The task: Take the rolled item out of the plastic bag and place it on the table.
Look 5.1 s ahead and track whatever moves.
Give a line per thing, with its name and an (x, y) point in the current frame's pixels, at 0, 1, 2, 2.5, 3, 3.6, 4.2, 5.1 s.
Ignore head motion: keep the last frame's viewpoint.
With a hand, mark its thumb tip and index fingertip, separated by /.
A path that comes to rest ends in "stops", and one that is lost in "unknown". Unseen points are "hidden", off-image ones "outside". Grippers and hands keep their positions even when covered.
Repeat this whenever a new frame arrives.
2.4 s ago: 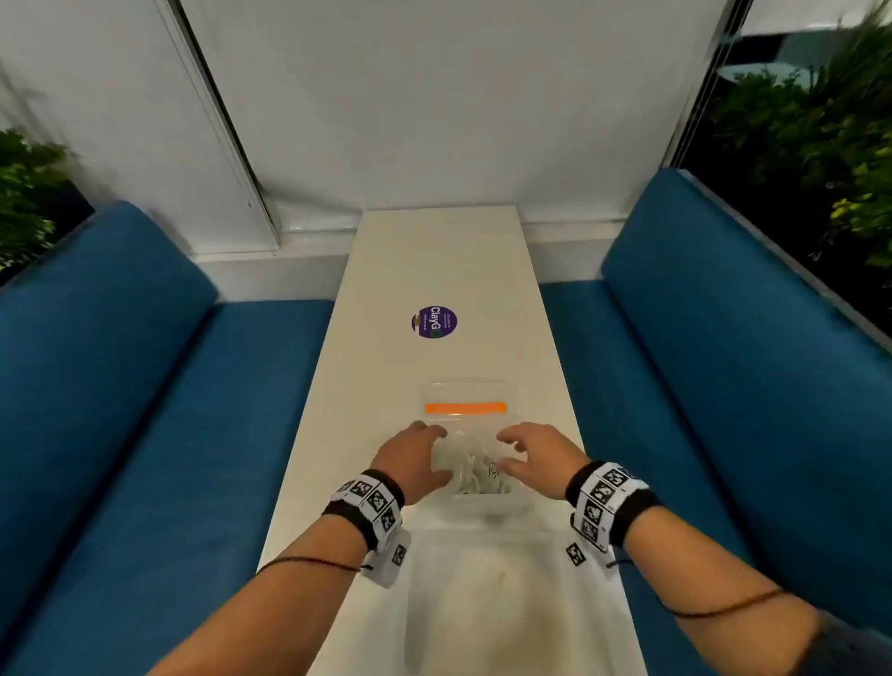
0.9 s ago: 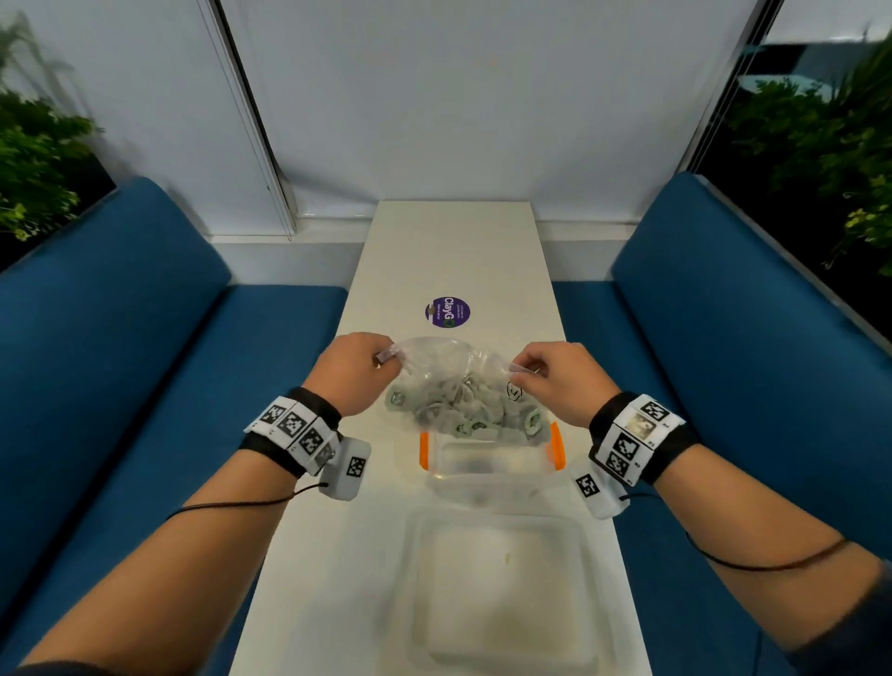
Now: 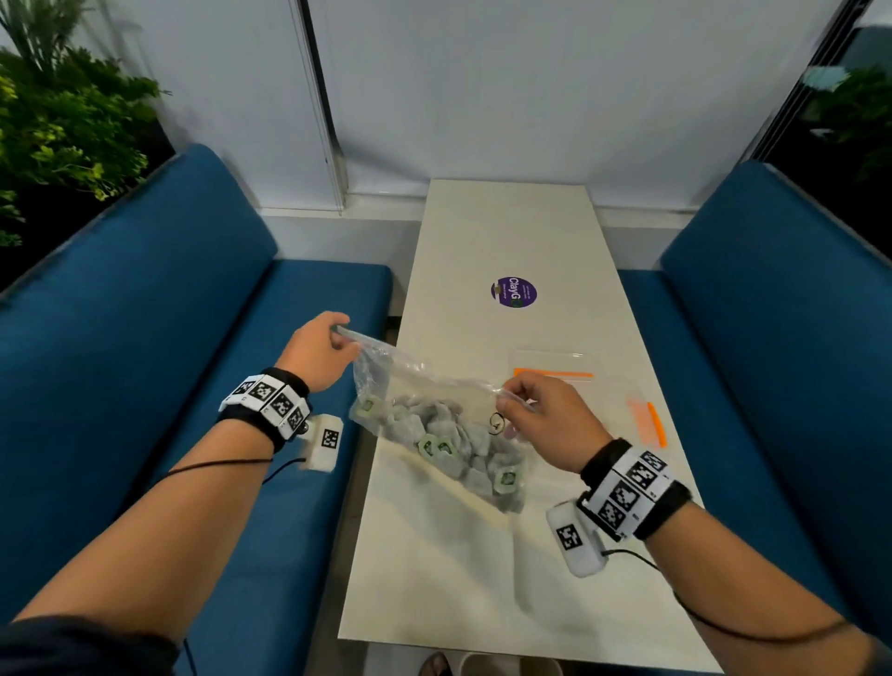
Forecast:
clear plastic bag of tea bags: (439, 429) (473, 414) (427, 495) (440, 516) (448, 537) (442, 557) (442, 570) (445, 530)
left hand: (355, 346)/(350, 326) (460, 498)/(456, 471) (389, 510)/(379, 522) (447, 494)/(430, 491) (444, 522)/(426, 526) (448, 503)/(436, 510) (450, 488)/(444, 493) (409, 462)/(410, 477)
right hand: (500, 399)/(504, 408) (473, 482)/(455, 453) (449, 442)/(445, 444) (441, 467)/(435, 467) (452, 456)/(444, 456) (463, 446)/(454, 445) (464, 419)/(454, 419) (499, 467)/(485, 458)

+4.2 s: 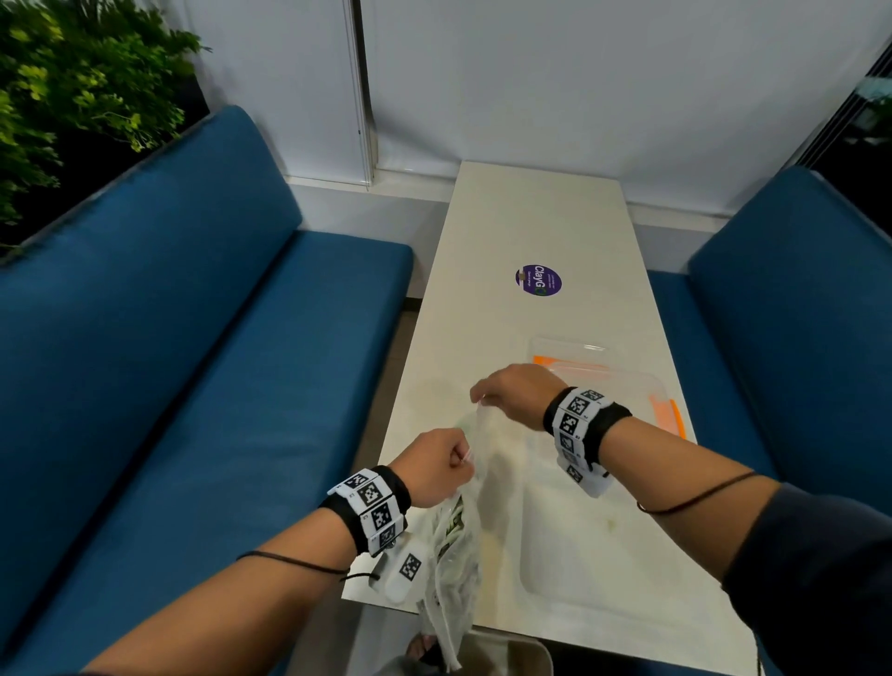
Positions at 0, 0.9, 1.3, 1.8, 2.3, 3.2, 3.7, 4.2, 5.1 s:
clear plastic bag of tea bags: (453, 541) (457, 504) (457, 508) (460, 510) (461, 509) (467, 515) (465, 502) (462, 482) (470, 464)
left hand: (466, 463)/(460, 467) (426, 433)/(426, 448) (433, 435)/(426, 427) (445, 415)/(447, 434) (440, 440)/(457, 439) (464, 443)/(454, 439) (429, 444)/(426, 451) (420, 461)/(430, 438) (460, 509)/(464, 491)
right hand: (484, 396)/(474, 396) (516, 447)/(501, 438) (488, 449)/(483, 449) (498, 433)/(480, 431) (496, 418)/(494, 430) (477, 407)/(466, 401) (517, 464)/(529, 447) (510, 469)/(513, 453) (478, 463)/(492, 490)

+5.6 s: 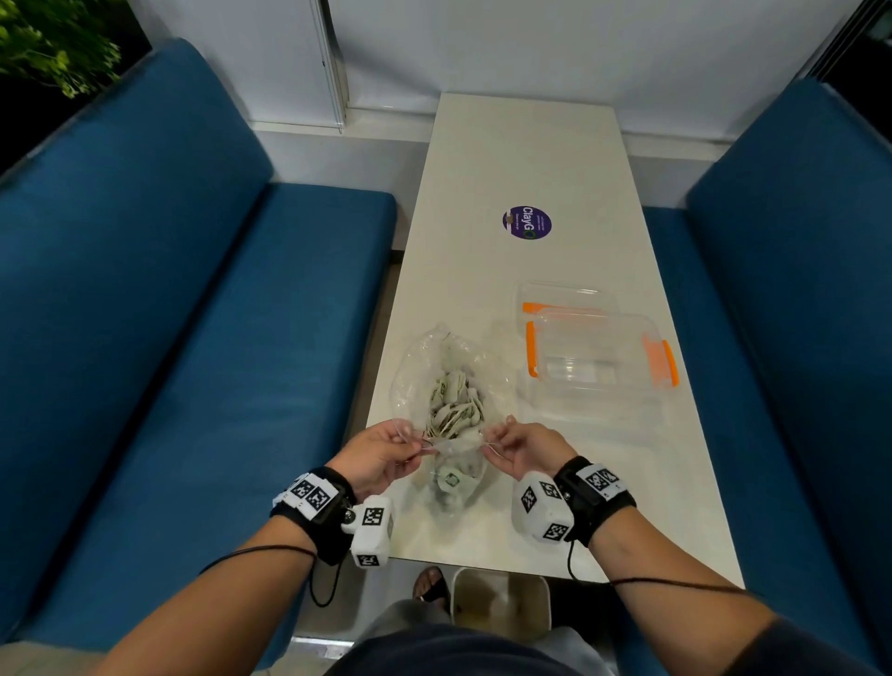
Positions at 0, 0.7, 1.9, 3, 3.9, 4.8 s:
left hand: (417, 452)/(411, 437) (434, 431)/(421, 429) (404, 428)/(412, 431) (407, 376)/(411, 382) (397, 424)/(410, 393) (420, 392)/(411, 376)
right hand: (503, 451)/(506, 428) (496, 426)/(496, 425) (494, 439)/(496, 429) (489, 382)/(488, 403) (453, 406)/(434, 386) (428, 376)/(419, 372)

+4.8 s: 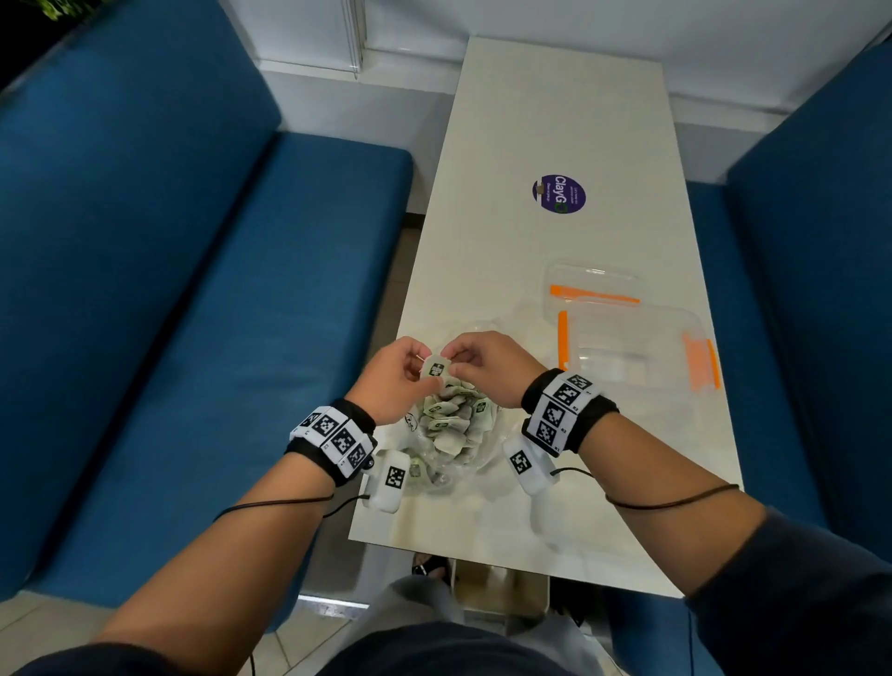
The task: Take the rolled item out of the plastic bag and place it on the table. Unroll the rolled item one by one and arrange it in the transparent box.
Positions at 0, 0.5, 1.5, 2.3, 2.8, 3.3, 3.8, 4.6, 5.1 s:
handful of rolled tea bags: (435, 368) (402, 385) (470, 395) (549, 412) (536, 448) (535, 460) (539, 457) stops
tea bag with green tag: hidden hidden (496, 382) (602, 430) (574, 428) (558, 424) (577, 427) stops
left hand: (442, 383)/(432, 366) (412, 391)/(403, 396) (490, 367)/(505, 366) (566, 417)/(560, 405) (548, 454)/(549, 444) (547, 466)/(547, 458) (560, 475)/(552, 454) (561, 455)/(563, 454) (567, 460)/(567, 459)
right hand: (451, 367)/(442, 361) (448, 428)/(436, 410) (492, 385)/(482, 375) (599, 444)/(609, 458) (568, 438)/(572, 444) (556, 434)/(555, 437) (567, 447)/(563, 459) (593, 439)/(585, 439) (585, 448)/(590, 448)

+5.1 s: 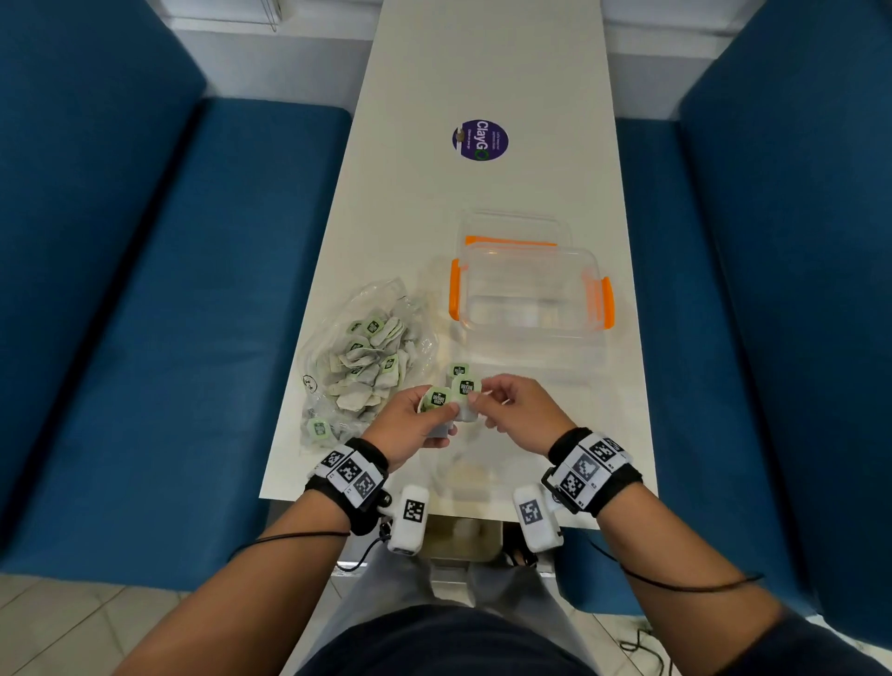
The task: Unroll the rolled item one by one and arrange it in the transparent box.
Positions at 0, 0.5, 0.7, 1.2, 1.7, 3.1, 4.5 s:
handful of rolled tea bags: (436, 407) (434, 403) (444, 405) (443, 406) (438, 401) (454, 384) (456, 378)
tea bag with green tag: (467, 394) (464, 388) (466, 408) (466, 405) (472, 386) (480, 368) (475, 354)
left hand: (456, 405)/(458, 405) (455, 403)/(457, 401) (463, 413)/(463, 409) (453, 409)/(460, 409) (476, 403)/(461, 406) (473, 367)/(484, 359) (480, 363)/(485, 362)
right hand: (469, 392)/(475, 392) (480, 400)/(476, 404) (477, 401)/(473, 406) (472, 417)/(492, 427) (483, 398)/(490, 405) (504, 374)/(500, 379) (496, 377)/(492, 377)

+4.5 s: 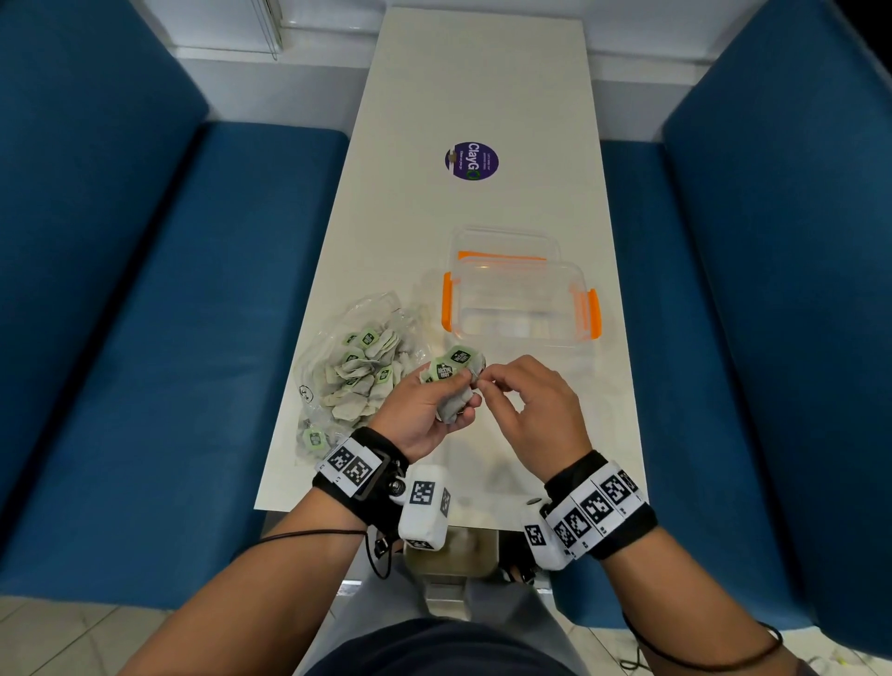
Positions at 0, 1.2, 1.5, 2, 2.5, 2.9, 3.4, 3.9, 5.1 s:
handful of rolled tea bags: (447, 386) (444, 384) (441, 379) (443, 383) (409, 400) (413, 398) (408, 395) (417, 384) (423, 373)
tea bag with green tag: (466, 362) (472, 361) (478, 373) (476, 370) (467, 397) (452, 390) hidden hidden (455, 388)
tea bag with green tag: hidden hidden hidden hidden hidden hidden (445, 393) (469, 379) (481, 365)
left hand: (471, 371)/(476, 371) (465, 363)/(469, 370) (468, 374)/(468, 372) (477, 394)/(470, 387) (422, 405)/(430, 394) (424, 402)/(432, 400) (435, 410)/(447, 390) (458, 385)/(453, 383) (452, 367)/(458, 371)
right hand: (486, 384)/(482, 384) (488, 381)/(483, 393) (487, 368)/(484, 384) (481, 374)/(483, 396) (472, 402)/(477, 417) (455, 401)/(463, 419) (452, 392)/(447, 401) (484, 369)/(472, 386) (492, 369)/(483, 384)

